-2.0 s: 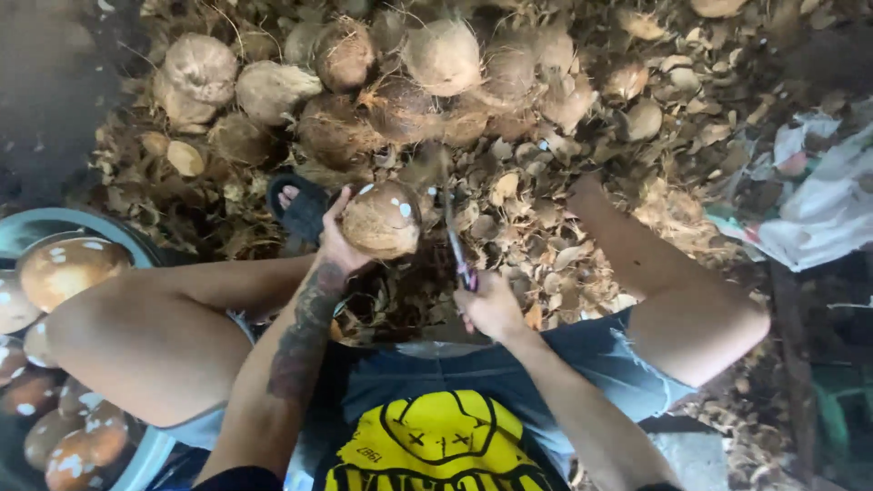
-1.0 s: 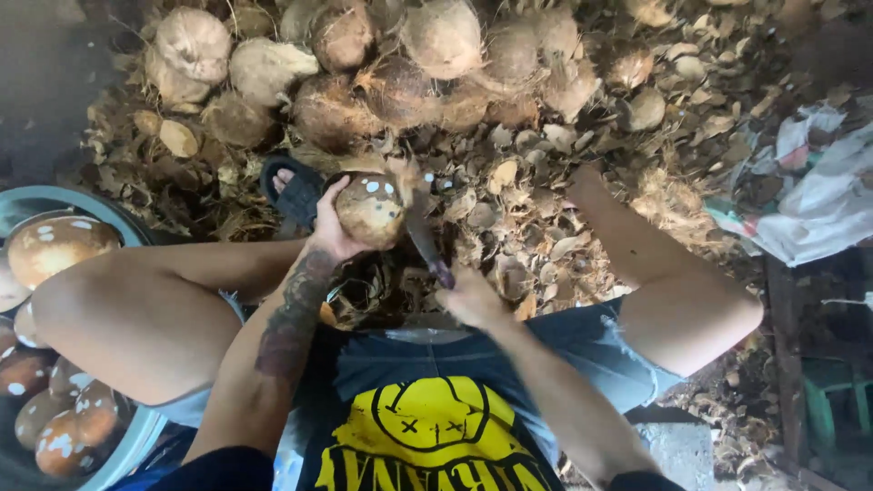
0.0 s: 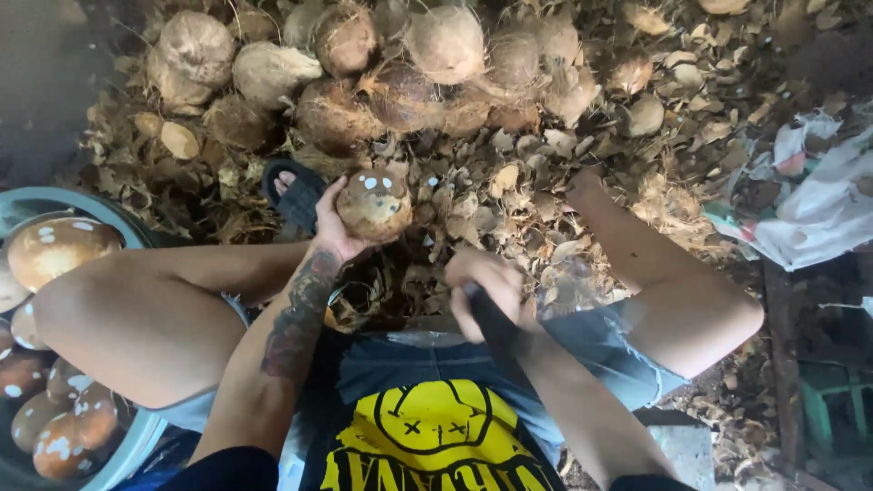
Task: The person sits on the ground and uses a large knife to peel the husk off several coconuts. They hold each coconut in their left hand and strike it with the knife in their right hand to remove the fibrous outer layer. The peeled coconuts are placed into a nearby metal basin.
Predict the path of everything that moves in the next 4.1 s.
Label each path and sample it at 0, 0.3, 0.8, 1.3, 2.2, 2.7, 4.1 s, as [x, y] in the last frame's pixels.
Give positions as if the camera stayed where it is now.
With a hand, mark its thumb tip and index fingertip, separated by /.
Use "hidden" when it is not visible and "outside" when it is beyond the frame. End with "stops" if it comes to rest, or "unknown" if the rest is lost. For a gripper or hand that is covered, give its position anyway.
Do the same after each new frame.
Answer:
brown coconut with white patches: [375, 205] [374, 194] [365, 197] [367, 185] [371, 201] [370, 202] [353, 174]
large curved knife: [511, 334] [468, 223] [448, 221] [440, 242] [498, 332] [536, 361] [455, 204]
left hand: [346, 177]/[373, 184] [341, 167]/[367, 167] [331, 169]/[355, 170] [320, 164]/[353, 157] [345, 174]/[365, 180] [341, 171]/[365, 178] [305, 151]/[350, 148]
right hand: [460, 293]/[457, 293] [460, 279]/[463, 291] [452, 293]/[456, 304] [445, 307]/[448, 319] [441, 284]/[441, 285] [456, 288]/[456, 292] [460, 284]/[463, 291]

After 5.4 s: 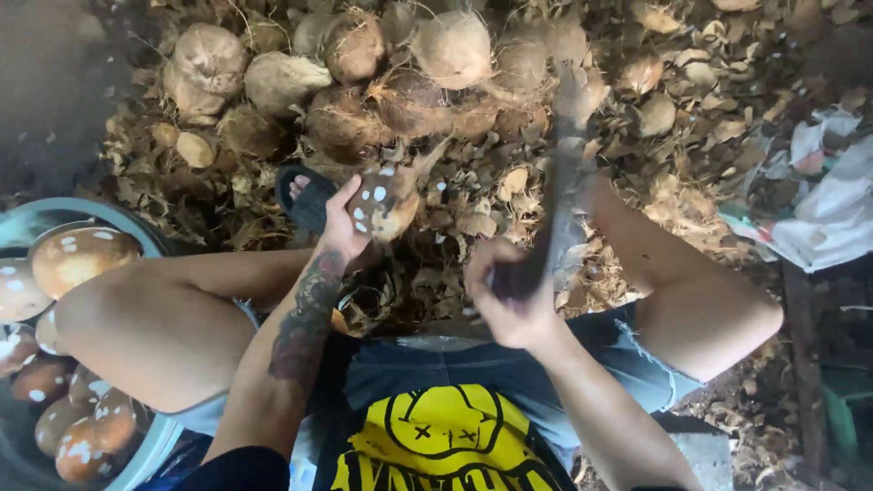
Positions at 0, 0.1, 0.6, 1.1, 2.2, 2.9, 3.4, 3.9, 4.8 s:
brown coconut with white patches: [383, 203] [379, 211] [383, 200] [382, 182] [389, 190] [377, 197] [375, 190] [378, 193] [384, 217]
large curved knife: [557, 225] [570, 366] [574, 319] [510, 208] [476, 218] [601, 244] [487, 197] [466, 246] [424, 246]
left hand: [359, 174]/[376, 179] [356, 181]/[375, 184] [361, 174]/[377, 180] [352, 155]/[376, 155] [360, 163]/[378, 167] [347, 168]/[374, 173] [331, 160]/[365, 158] [341, 164]/[371, 159] [385, 189]/[390, 196]
right hand: [474, 281]/[468, 284] [465, 289]/[465, 292] [463, 315]/[459, 322] [480, 283]/[479, 291] [473, 278]/[473, 291] [475, 284]/[476, 297] [466, 281]/[466, 282] [460, 289]/[458, 297] [469, 291]/[468, 290]

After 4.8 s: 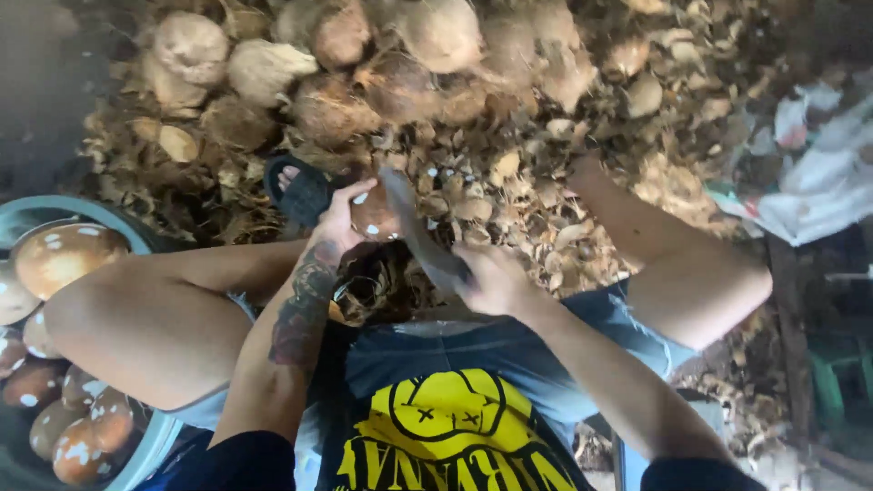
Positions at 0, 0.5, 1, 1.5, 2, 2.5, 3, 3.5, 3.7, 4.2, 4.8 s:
brown coconut with white patches: [379, 211] [381, 217] [381, 200] [381, 198] [379, 180] [388, 198] [393, 230] [395, 226] [394, 235] [395, 229] [389, 219]
large curved knife: [420, 239] [575, 356] [533, 198] [437, 229] [437, 223] [421, 246] [425, 254] [463, 183] [466, 189] [457, 204] [431, 261]
left hand: [380, 183]/[385, 191] [377, 191]/[379, 188] [360, 166]/[378, 179] [371, 167]/[375, 177] [351, 147]/[375, 153] [381, 168]/[389, 167] [385, 195]/[395, 204] [375, 191]/[398, 199] [377, 199]/[402, 208] [364, 195]/[404, 208] [357, 187]/[387, 195]
right hand: [465, 283]/[464, 282] [461, 288]/[464, 293] [453, 306]/[467, 304] [450, 290]/[456, 290] [458, 284]/[462, 275] [456, 285]/[455, 272] [458, 287]/[452, 273] [459, 241]/[474, 226] [465, 237]/[479, 230] [443, 258]/[446, 254] [444, 296]/[440, 274]

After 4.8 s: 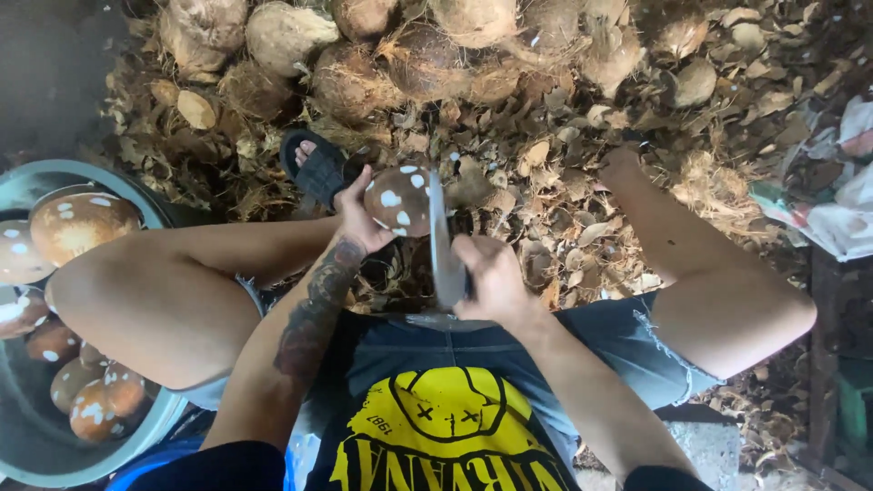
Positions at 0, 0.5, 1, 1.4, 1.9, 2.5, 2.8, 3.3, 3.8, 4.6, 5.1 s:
brown coconut with white patches: [402, 200] [398, 190] [410, 205] [402, 161] outside [48, 358] [49, 356] [23, 384] [23, 384] [23, 384] hidden
large curved knife: [443, 252] [420, 250] [503, 176] [496, 198] [496, 198] [496, 198] [496, 198] [496, 198] [496, 198] [485, 168] [677, 345]
fibrous tan coconut: [207, 11] [207, 11] [207, 11] [207, 11] [207, 11] [207, 11] [207, 11] [207, 11] [218, 21] [189, 33] [382, 206]
left hand: [369, 167]/[401, 177] [365, 157]/[395, 167] [389, 170]/[401, 181] [361, 126]/[384, 130] outside [39, 345]/outside [33, 352]/outside outside [230, 10]/[168, 4] outside/[195, 1] [375, 158]/[390, 172]
right hand: [456, 288]/[452, 266] [451, 272]/[450, 258] [489, 217]/[512, 192] [405, 134]/[411, 108] outside [77, 265]/[80, 257] [59, 263]/[66, 256] [153, 75]/[176, 73] [496, 248]/[523, 244] [483, 213]/[499, 200] [479, 280]/[489, 285]

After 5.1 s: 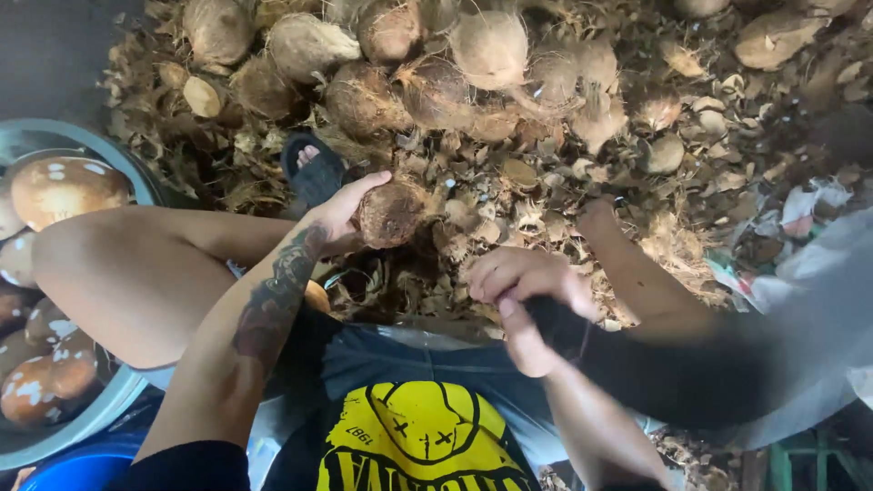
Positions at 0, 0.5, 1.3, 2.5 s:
large curved knife: [668, 368] [584, 313] [524, 197] [707, 214]
fibrous tan coconut: [389, 214] [398, 216] [424, 262] [406, 194]
left hand: [390, 168]/[399, 185] [386, 178]/[403, 192] [425, 235]/[430, 202] [378, 156]/[406, 161]
right hand: [493, 290]/[501, 296] [461, 304]/[458, 316] [453, 239]/[478, 209] [674, 238]/[696, 231]

